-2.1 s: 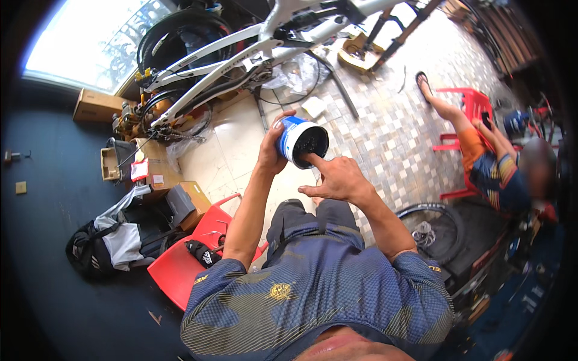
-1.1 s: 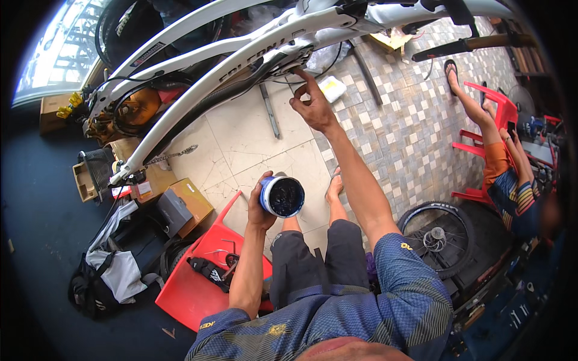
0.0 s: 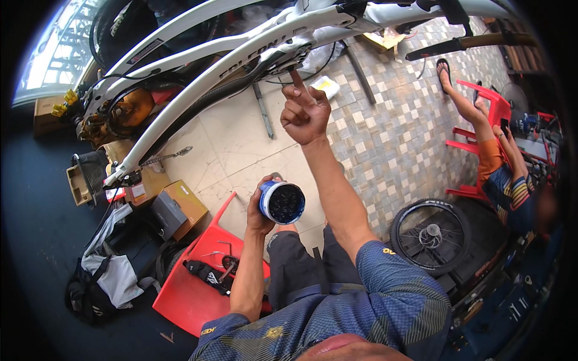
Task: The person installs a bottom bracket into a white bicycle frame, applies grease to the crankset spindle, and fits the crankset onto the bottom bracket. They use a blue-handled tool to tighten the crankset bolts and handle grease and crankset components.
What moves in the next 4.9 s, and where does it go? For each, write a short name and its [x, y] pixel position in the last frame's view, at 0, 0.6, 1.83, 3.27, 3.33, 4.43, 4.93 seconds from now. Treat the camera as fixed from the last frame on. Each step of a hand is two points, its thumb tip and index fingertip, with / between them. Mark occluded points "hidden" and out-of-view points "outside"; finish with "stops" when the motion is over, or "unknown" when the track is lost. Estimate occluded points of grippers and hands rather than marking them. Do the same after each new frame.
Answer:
blue and white grease tub: [282, 202] [281, 204] [279, 209] [274, 214] [275, 214] [228, 257] [206, 258]
left hand: [258, 189]/[272, 178] [257, 192]/[272, 179] [255, 197]/[270, 184] [250, 203]/[265, 189] [250, 203]/[265, 189] [223, 268]/[223, 247] [265, 288]/[266, 273]
right hand: [314, 89]/[294, 69] [293, 97]/[289, 73] [281, 98]/[290, 65] [302, 104]/[299, 72] [300, 103]/[298, 72] [238, 265]/[194, 253] [209, 258]/[192, 260]

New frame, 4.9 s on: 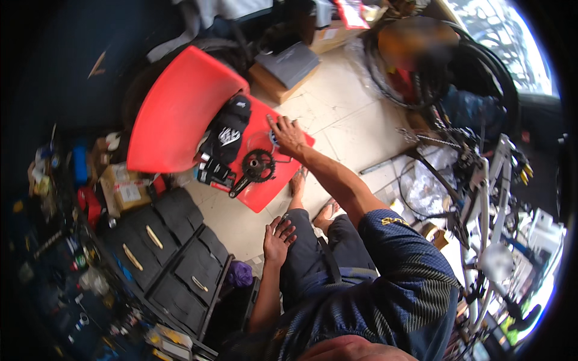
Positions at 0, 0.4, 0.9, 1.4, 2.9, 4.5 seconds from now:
white bicycle frame: [483, 239] [483, 239] [483, 239] [483, 227] stops
left hand: [267, 226]/[280, 218] [386, 174]/[386, 162] [505, 216]/[511, 208] [500, 197]/[503, 192] [497, 198]/[498, 193] [496, 200]/[497, 194]
right hand: [273, 141]/[267, 116] [477, 165]/[498, 134] [507, 161]/[505, 150] [470, 212]/[466, 206] [467, 221]/[461, 216] [463, 219]/[456, 217]

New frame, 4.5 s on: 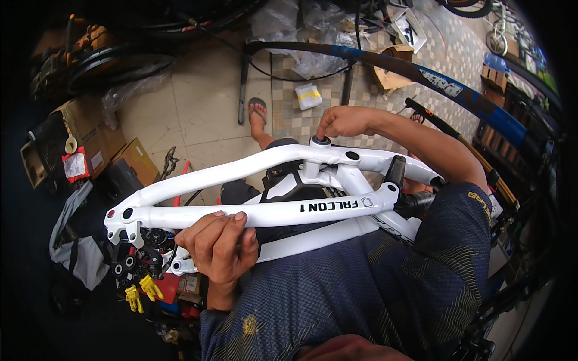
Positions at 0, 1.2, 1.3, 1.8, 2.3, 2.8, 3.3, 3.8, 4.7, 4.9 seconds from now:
black crankset with spindle: [188, 242] [188, 242] [188, 242] [188, 242] [194, 228] [192, 234] [191, 258] [179, 266] [178, 268] [177, 272]
white bicycle frame: [339, 182] [304, 264] [300, 271] [248, 289] stops
left hand: [251, 228]/[241, 218] [278, 265]/[262, 259] [280, 283]/[265, 278] [218, 261]/[217, 254] [207, 238]/[200, 239] [209, 244]/[203, 240] [207, 262]/[204, 261] [196, 269]/[192, 268] [197, 271]/[192, 270] [195, 275]/[189, 275]
right hand: [332, 138]/[319, 141] [364, 99]/[343, 106] [363, 81]/[338, 86] [124, 342]/[89, 339] [206, 263]/[188, 258] [185, 225]/[174, 218] [182, 234]/[174, 228] [189, 268]/[176, 269] [184, 278]/[175, 270] [183, 285]/[178, 280]

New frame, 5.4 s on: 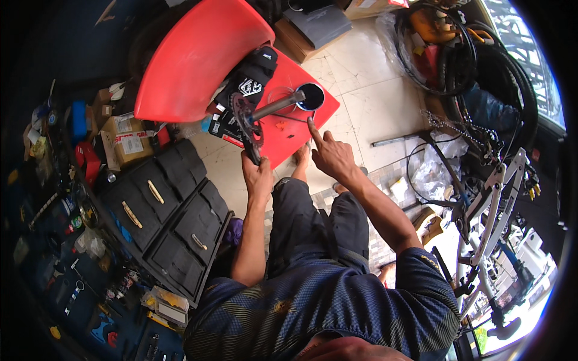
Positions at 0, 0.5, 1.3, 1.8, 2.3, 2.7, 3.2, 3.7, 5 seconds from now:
black crankset with spindle: [248, 122] [242, 127] [249, 117] [247, 116] [255, 119] [253, 144] [235, 211] [225, 320] [229, 346]
left hand: [265, 158]/[257, 149] [252, 163]/[243, 156] [257, 153]/[249, 143] [261, 152]/[253, 142] [266, 151]/[256, 141] [270, 165]/[259, 159] [269, 209]/[263, 207] [248, 298]/[249, 298] [234, 324]/[235, 324]
right hand: [314, 147]/[313, 116] [307, 120]/[311, 99] [302, 128]/[296, 96] [303, 134]/[298, 107] [329, 125]/[305, 111] [320, 142]/[301, 129] [341, 203]/[319, 176] [243, 271]/[232, 265] [138, 288]/[135, 283]

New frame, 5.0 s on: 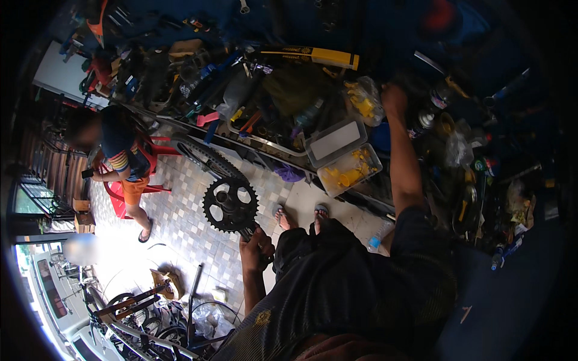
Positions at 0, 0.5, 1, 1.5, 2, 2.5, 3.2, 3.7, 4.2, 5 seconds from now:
black crankset with spindle: [230, 206] [229, 203] [235, 198] [234, 207] [231, 205] [240, 203] [239, 210] [243, 205] [239, 206] [221, 232]
clear bag of yellow parts: [363, 101] [354, 102] [365, 124] [352, 102] [367, 109] [338, 162] [354, 155] stops
left hand: [257, 230]/[256, 233] [258, 226]/[258, 229] [262, 222]/[262, 226] [261, 229]/[261, 231] [259, 226]/[259, 229] [267, 226]/[267, 228] [266, 231]/[266, 234] [270, 229]/[270, 230] [267, 229]/[268, 231] [256, 254]/[258, 253]
right hand: [377, 86]/[382, 88] [358, 92]/[357, 77] [378, 121]/[370, 102] [359, 98]/[356, 82] [379, 102]/[373, 78] [350, 157]/[348, 139] [330, 190]/[330, 154] [327, 194]/[315, 170] [328, 193]/[315, 155] [272, 210]/[263, 195]

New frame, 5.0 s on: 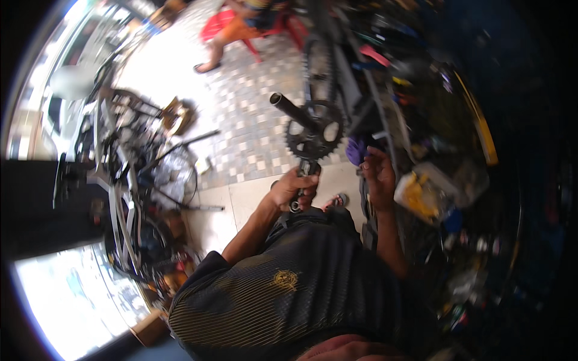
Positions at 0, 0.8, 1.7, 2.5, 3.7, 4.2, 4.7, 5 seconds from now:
black crankset with spindle: [312, 131] [146, 197] [157, 195] [156, 197] [155, 196] stops
white bicycle frame: [116, 185] [116, 185] [121, 193] stops
left hand: [316, 178]/[315, 178] [182, 222]/[188, 219] [143, 209]/[143, 215] stops
right hand: [363, 167]/[368, 150] [163, 194]/[168, 191] [167, 200]/[167, 190] [167, 201]/[167, 191] [168, 197]/[164, 188] [166, 172]/[170, 169] [158, 170]/[165, 168] [155, 169]/[162, 168]

